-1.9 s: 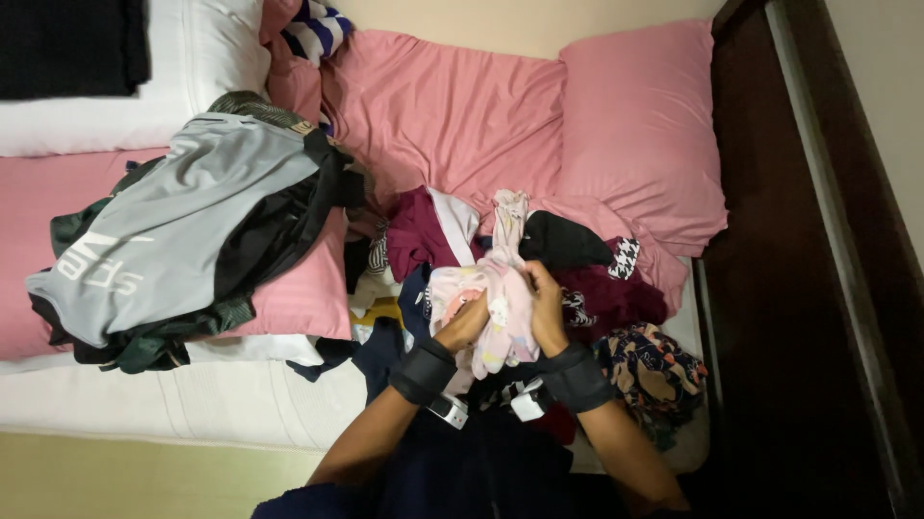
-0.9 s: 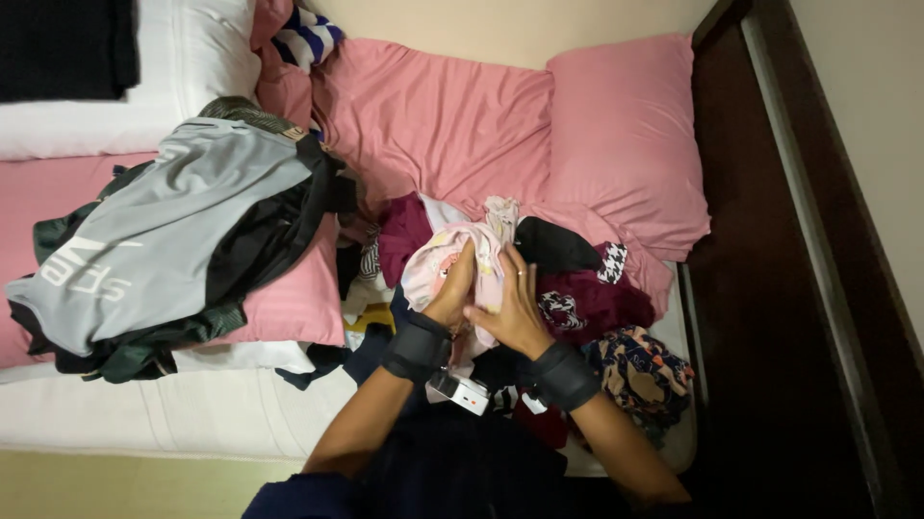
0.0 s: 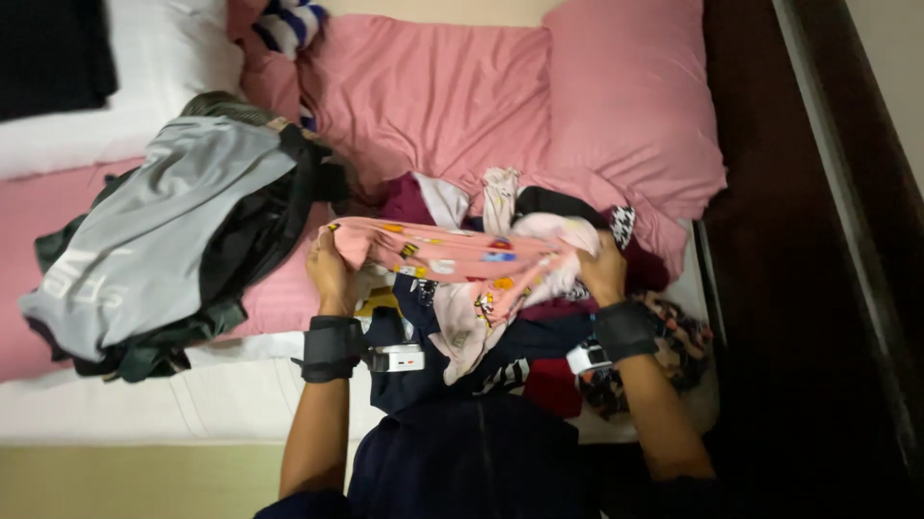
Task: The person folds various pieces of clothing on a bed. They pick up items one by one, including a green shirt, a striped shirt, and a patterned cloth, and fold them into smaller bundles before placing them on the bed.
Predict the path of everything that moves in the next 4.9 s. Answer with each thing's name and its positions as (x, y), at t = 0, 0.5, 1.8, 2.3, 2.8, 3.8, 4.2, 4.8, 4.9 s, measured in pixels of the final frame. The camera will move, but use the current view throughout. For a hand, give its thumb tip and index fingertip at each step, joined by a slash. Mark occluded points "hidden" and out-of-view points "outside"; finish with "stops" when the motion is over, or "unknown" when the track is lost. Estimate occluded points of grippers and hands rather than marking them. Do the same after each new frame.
pink cartoon-print pants: (469, 264) (450, 258) (447, 245) (498, 259) (480, 267) (459, 273) (460, 279) (480, 270) (484, 257)
left hand: (323, 228)/(336, 225) (331, 211)/(314, 209) (367, 216)/(380, 209) (447, 244)/(453, 237) (501, 282)/(508, 281) (494, 274)/(501, 276) (495, 273)/(501, 277) (456, 236)/(495, 236) (459, 237)/(496, 238)
right hand: (576, 249)/(591, 235) (492, 327)/(484, 306) (549, 258)/(567, 225) (547, 237)/(543, 241) (479, 303)/(477, 296) (489, 301)/(489, 252) (482, 289)/(485, 257) (489, 294)/(492, 277) (490, 281)/(507, 243)

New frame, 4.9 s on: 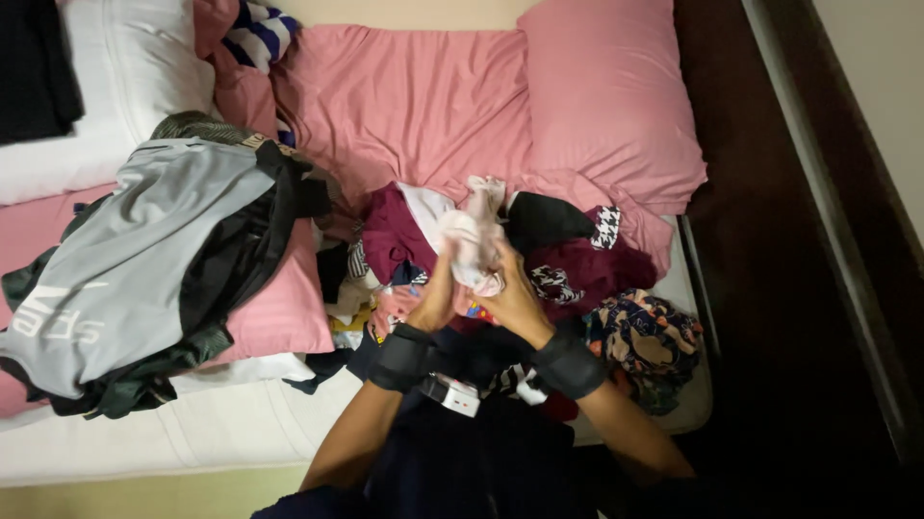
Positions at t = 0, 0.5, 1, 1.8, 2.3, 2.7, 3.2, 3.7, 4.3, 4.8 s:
pink cartoon-print pants: (468, 262) (468, 272) (440, 268) (438, 283) (439, 288) (447, 283) (456, 282) (453, 283) (483, 277) (460, 299)
left hand: (443, 243)/(480, 243) (460, 263)/(469, 255) (437, 250)/(447, 247) (394, 279)/(402, 283) (443, 292)/(448, 300) (466, 275)/(471, 286) (485, 299)/(488, 286) (426, 287)/(433, 288) (391, 270)/(409, 268) (328, 264)/(346, 256)
right hand: (474, 286)/(490, 248) (487, 286)/(481, 278) (470, 290)/(465, 265) (468, 286)/(468, 274) (464, 277)/(461, 261) (475, 265)/(465, 261) (485, 271)/(477, 272) (483, 269)/(465, 265) (596, 248)/(589, 251) (521, 315)/(544, 267)

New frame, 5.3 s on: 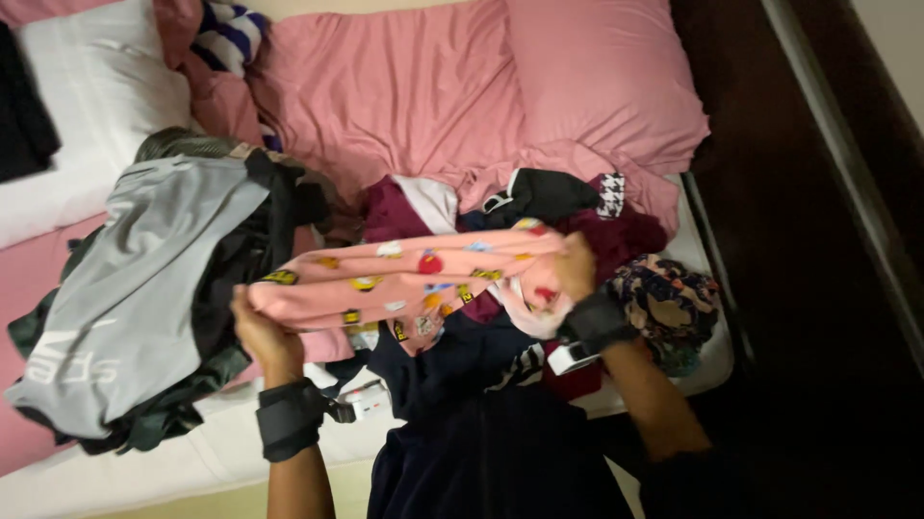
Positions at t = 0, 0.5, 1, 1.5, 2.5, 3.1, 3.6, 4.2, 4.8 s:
pink cartoon-print pants: (426, 278) (707, 249) (649, 269) (619, 270) stops
black shorts with white trim: (540, 196) (540, 196) (540, 196) (516, 203) (514, 162) (437, 246) (483, 282) (487, 258) (490, 282)
left hand: (237, 289)/(257, 283) (440, 284)/(447, 287) (474, 265)/(480, 270) (472, 258)/(473, 260) (526, 235)/(488, 183) (454, 221)/(469, 211) (462, 282)/(441, 257) (427, 234)/(474, 224) (451, 315)/(448, 286)
right hand: (541, 281)/(546, 257) (625, 261)/(632, 240) (652, 233)/(658, 220) (542, 225)/(543, 213) (521, 158)/(511, 161) (466, 238)/(465, 203) (496, 212)/(462, 224) (531, 253)/(517, 237) (558, 234)/(542, 253)

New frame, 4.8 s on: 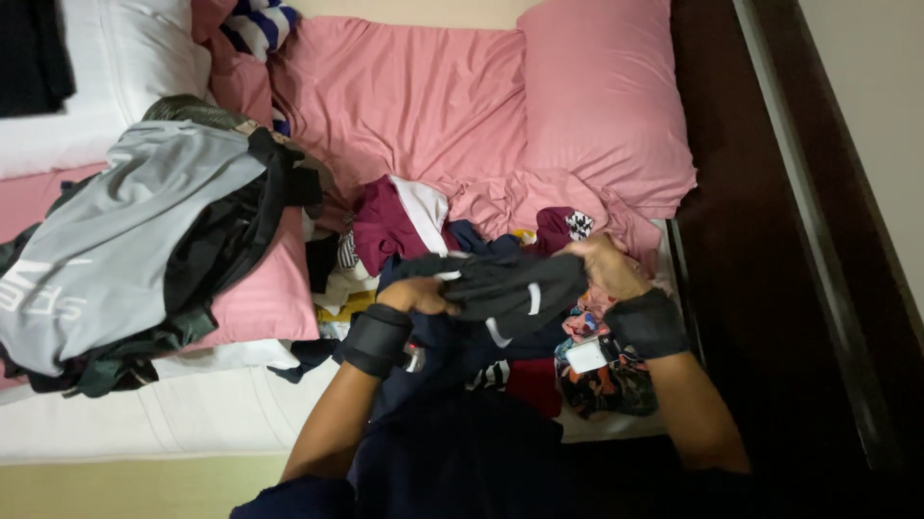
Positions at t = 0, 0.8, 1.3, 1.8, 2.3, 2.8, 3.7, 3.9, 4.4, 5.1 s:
black shorts with white trim: (502, 285) (558, 259) (662, 279) (602, 284) (621, 297) stops
maroon and white jersey: (401, 219) (401, 219) (401, 219) (401, 219) (469, 279) (469, 269) (444, 236) (438, 235) (450, 243) (445, 235)
navy blue garment: (465, 236) (465, 236) (465, 236) (465, 236) (455, 230) (400, 226) (436, 325) stops
left hand: (461, 313)/(459, 286) (456, 269)/(449, 251) (471, 270)/(466, 265) (485, 271)/(482, 258) (435, 229)/(431, 225) (346, 230)/(338, 222) (332, 211)/(360, 215) (312, 215)/(328, 223) (403, 251)/(409, 251) (446, 228)/(453, 225)
right hand: (577, 247)/(559, 264) (665, 225)/(668, 225) (709, 238)/(715, 238) (542, 274)/(542, 274) (518, 294)/(522, 282) (525, 252)/(527, 251) (495, 266)/(496, 262) (509, 280)/(508, 272) (466, 260)/(461, 243) (468, 232)/(463, 202)

